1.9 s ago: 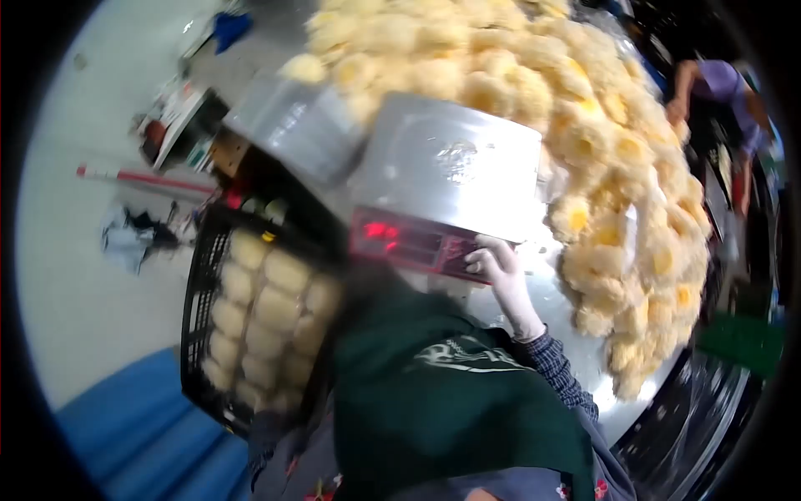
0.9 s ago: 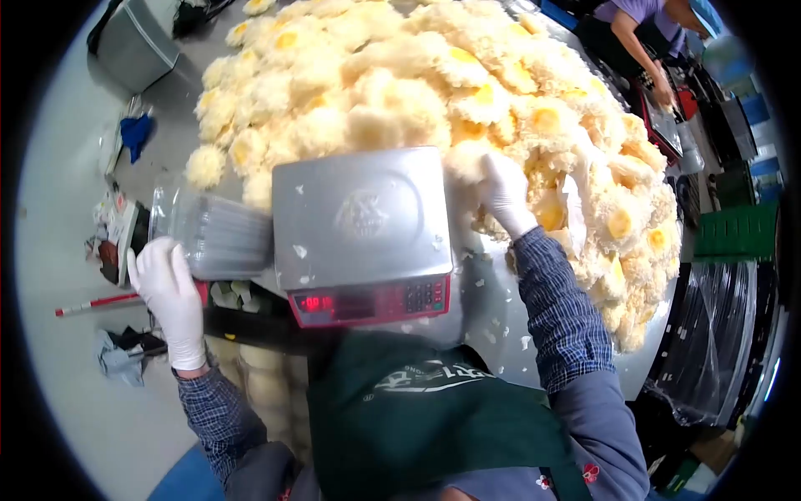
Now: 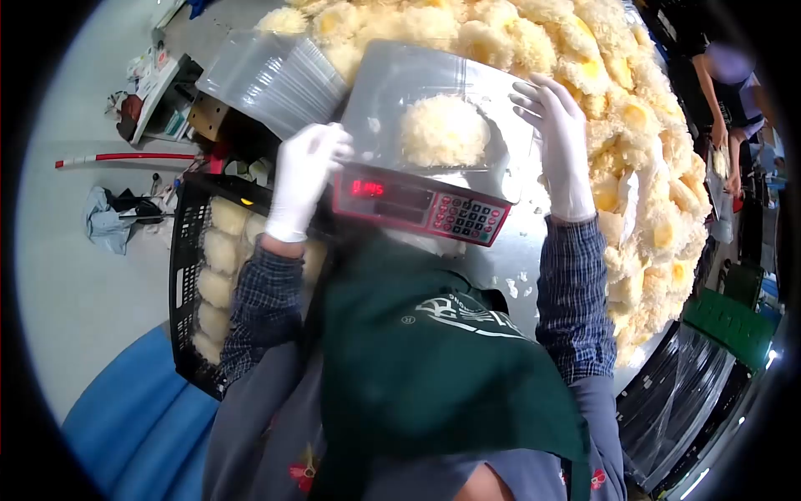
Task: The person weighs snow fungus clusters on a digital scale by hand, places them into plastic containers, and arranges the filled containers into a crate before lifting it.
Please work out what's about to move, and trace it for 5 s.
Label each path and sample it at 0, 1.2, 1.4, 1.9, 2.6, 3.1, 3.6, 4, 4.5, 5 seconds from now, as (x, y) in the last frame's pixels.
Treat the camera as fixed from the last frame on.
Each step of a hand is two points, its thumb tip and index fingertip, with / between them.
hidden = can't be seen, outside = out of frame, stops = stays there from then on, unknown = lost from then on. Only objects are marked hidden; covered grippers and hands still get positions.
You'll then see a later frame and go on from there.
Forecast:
snow fungus cluster: (443, 132) (250, 253) (298, 264) hidden hidden hidden hidden hidden hidden (306, 256)
clear plastic container: (447, 132) (252, 254) (299, 266) hidden hidden hidden hidden hidden hidden (306, 256)
snow fungus cluster: hidden hidden hidden hidden (578, 168) (532, 133) (426, 132) (421, 130) (338, 150) (286, 313)
clear plastic container: hidden hidden hidden hidden (328, 24) (444, 129) (429, 133) (425, 131) (341, 153) (286, 313)
left hand: (339, 128)/(352, 143) (250, 281)/(252, 260) (277, 273)/(295, 271) (247, 192)/(244, 187) (339, 105)/(332, 100) (413, 174)/(414, 166) (320, 130)/(327, 132) (370, 145)/(388, 179) (301, 199)/(306, 176) (269, 323)/(280, 316)
right hand: (537, 91)/(525, 79) (361, 222)/(349, 193) (394, 196)/(386, 179) (488, 177)/(479, 165) (590, 131)/(600, 141) (550, 148)/(538, 129) (539, 95)/(522, 92) (480, 133)/(480, 125) (401, 182)/(403, 173) (382, 199)/(374, 186)

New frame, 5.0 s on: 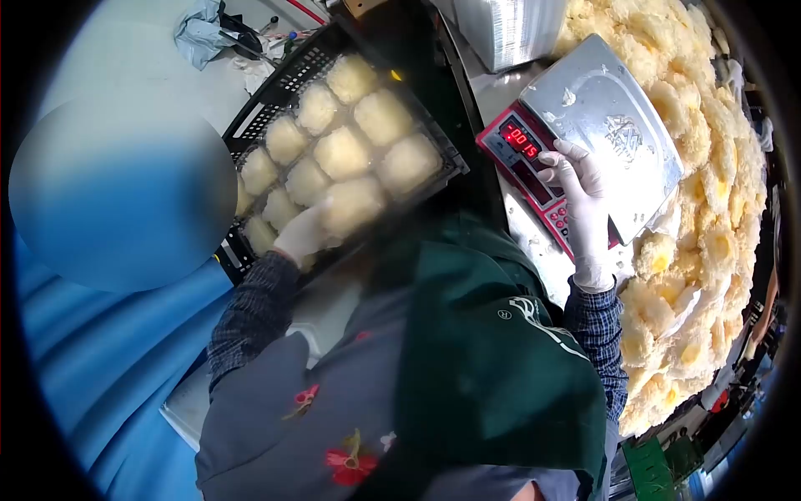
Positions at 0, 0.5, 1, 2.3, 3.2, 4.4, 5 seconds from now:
snow fungus cluster: hidden hidden hidden (621, 142) (626, 160) (300, 196) hidden
clear plastic container: hidden hidden outside (627, 153) (631, 161) (300, 196) hidden
left hand: (331, 202)/(342, 204) (396, 84)/(388, 71) outside (581, 153)/(592, 142) (579, 112)/(565, 134) (276, 194)/(287, 183) (339, 211)/(334, 210)
right hand: (559, 160)/(553, 145) (624, 188)/(611, 174) (679, 236)/(683, 228) (592, 164)/(596, 162) (648, 196)/(652, 207) (574, 181)/(566, 167) (591, 201)/(578, 190)

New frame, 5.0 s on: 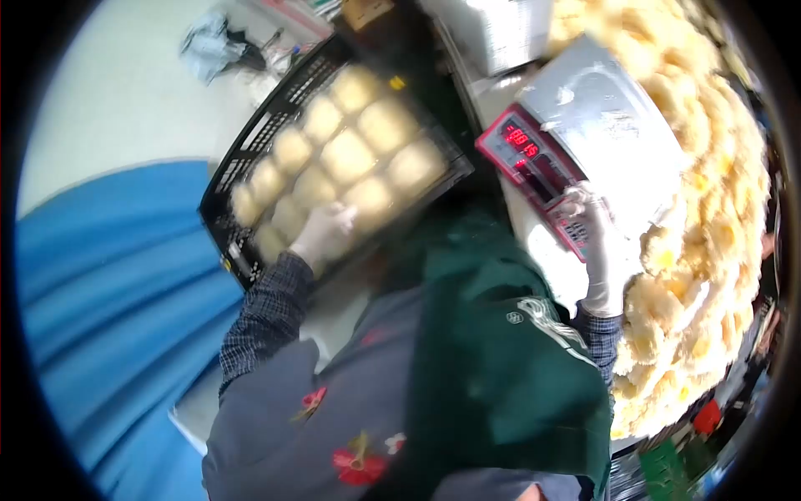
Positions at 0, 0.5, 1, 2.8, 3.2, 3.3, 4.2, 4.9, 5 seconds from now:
snow fungus cluster: hidden hidden hidden (612, 144) (612, 144) (612, 144) (578, 139) (264, 261) (278, 275)
clear plastic container: hidden hidden outside (623, 150) (623, 150) (634, 142) (570, 138) (268, 259) (281, 273)
left hand: (346, 217)/(342, 217) outside outside (561, 78)/(551, 107) (557, 103)/(557, 146) (581, 115)/(582, 166) (535, 164)/(536, 181) (244, 259)/(253, 255) (258, 274)/(268, 273)
right hand: (591, 194)/(579, 185) (641, 220)/(633, 206) (649, 290)/(646, 280) (694, 203)/(693, 193) (701, 153)/(679, 129) (699, 159)/(686, 135) (611, 191)/(613, 179) (523, 184)/(515, 172) (524, 188)/(515, 178)

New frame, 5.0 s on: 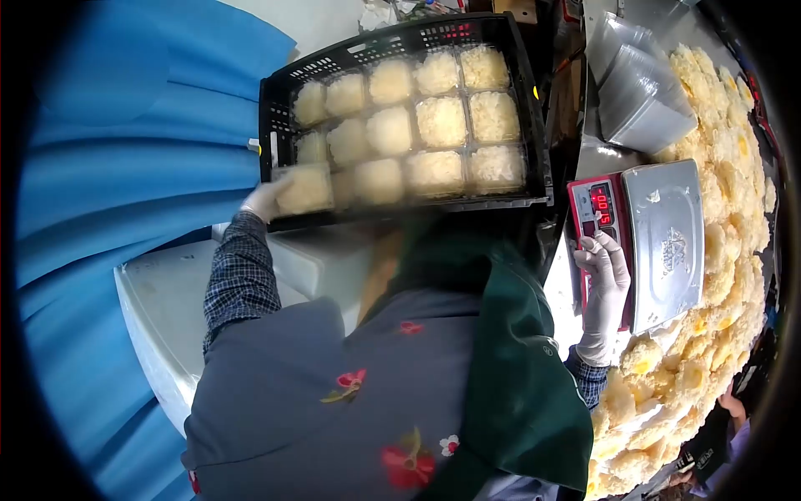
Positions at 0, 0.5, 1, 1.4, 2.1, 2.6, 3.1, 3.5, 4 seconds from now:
snow fungus cluster: (304, 188) hidden hidden hidden hidden hidden hidden (392, 169) (392, 169)
clear plastic container: (304, 188) hidden hidden hidden hidden hidden hidden (392, 169) (392, 169)
snow fungus cluster: hidden hidden (632, 418) (632, 409) (701, 305) (673, 267) (664, 260) (622, 132) (486, 60)
clear plastic container: hidden hidden (661, 71) (706, 249) (663, 267) (666, 266) (663, 261) (620, 129) (486, 60)
left hand: (289, 176)/(297, 181) (398, 111)/(392, 110) (661, 106)/(651, 96) (697, 255)/(700, 253) (653, 243)/(636, 245) (655, 243)/(641, 248) (650, 241)/(641, 252) (611, 145)/(615, 142) (502, 48)/(489, 25)
right hand: (600, 247)/(596, 235) (612, 266)/(606, 255) (625, 353)/(628, 341) (622, 400)/(643, 399) (701, 329)/(700, 324) (717, 305)/(712, 283) (651, 307)/(652, 304) (608, 225)/(622, 211) (632, 268)/(635, 253)

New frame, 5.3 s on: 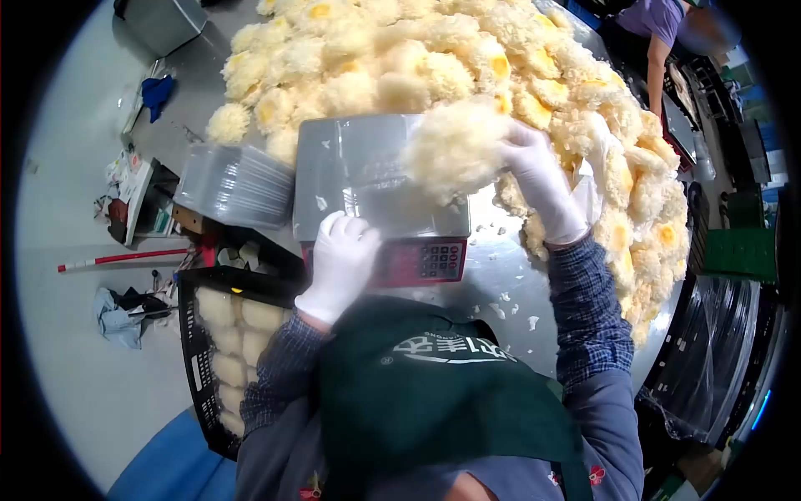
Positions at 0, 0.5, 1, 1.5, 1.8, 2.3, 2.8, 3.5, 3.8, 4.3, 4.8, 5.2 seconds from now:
snow fungus cluster: (456, 148) (382, 193) (383, 197) (249, 278) (216, 356) hidden hidden hidden (215, 347) stops
clear plastic container: (386, 190) (385, 195) (386, 200) (250, 277) (217, 355) hidden hidden hidden (215, 347) stops
snow fungus cluster: hidden hidden hidden hidden hidden (399, 96) (423, 81) (380, 179) (382, 185) (382, 185) (313, 166) (200, 374)
clear plastic container: hidden hidden hidden hidden hidden hidden (205, 145) (387, 172) (387, 184) (374, 188) (301, 184) (199, 375)
left hand: (376, 242)/(374, 235) (264, 223)/(272, 224) (352, 241)/(362, 252) (245, 319)/(264, 288) (220, 374)/(219, 369) (230, 213)/(223, 201) (227, 187)/(218, 196) (380, 234)/(378, 228) (290, 202)/(289, 200) (333, 214)/(366, 238) (277, 242)/(298, 230) (210, 392)/(205, 387)
right hand: (488, 146)/(476, 131) (450, 129)/(439, 130) (430, 220)/(427, 220) (301, 324)/(291, 308) (341, 281)/(330, 266) (389, 254)/(382, 240) (452, 91)/(450, 66) (391, 220)/(380, 202) (484, 119)/(468, 109) (432, 158)/(433, 141) (362, 222)/(363, 216) (328, 278)/(314, 256)

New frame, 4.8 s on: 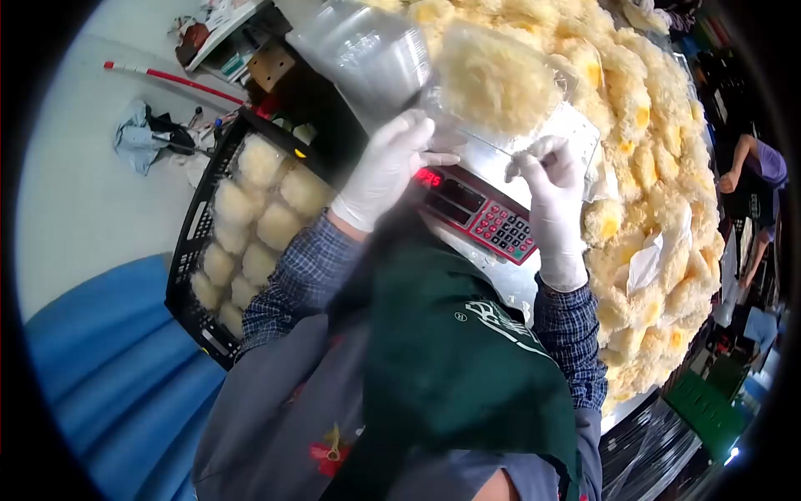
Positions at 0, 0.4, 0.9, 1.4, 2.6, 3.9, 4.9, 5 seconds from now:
snow fungus cluster: (497, 81) (208, 221) (217, 242) (217, 242) (217, 242) (217, 242) hidden hidden
clear plastic container: (497, 88) (207, 222) (217, 242) (217, 242) (217, 242) (217, 242) hidden hidden
snow fungus cluster: hidden hidden hidden hidden (531, 142) (379, 127) hidden hidden
clear plastic container: hidden hidden hidden (352, 18) (534, 147) (377, 129) hidden hidden
left hand: (432, 122)/(449, 125) (209, 246)/(204, 238) (209, 245)/(187, 244) (365, 61)/(362, 61) (493, 177)/(504, 169) (357, 159)/(376, 127) (272, 92)/(270, 71) (366, 60)/(371, 43)
right hand: (523, 159)/(528, 155) (443, 189)/(438, 161) (482, 188)/(475, 172) (604, 144)/(603, 131) (545, 177)/(537, 168) (418, 206)/(421, 195) (495, 220)/(493, 201) (528, 228)/(530, 206)

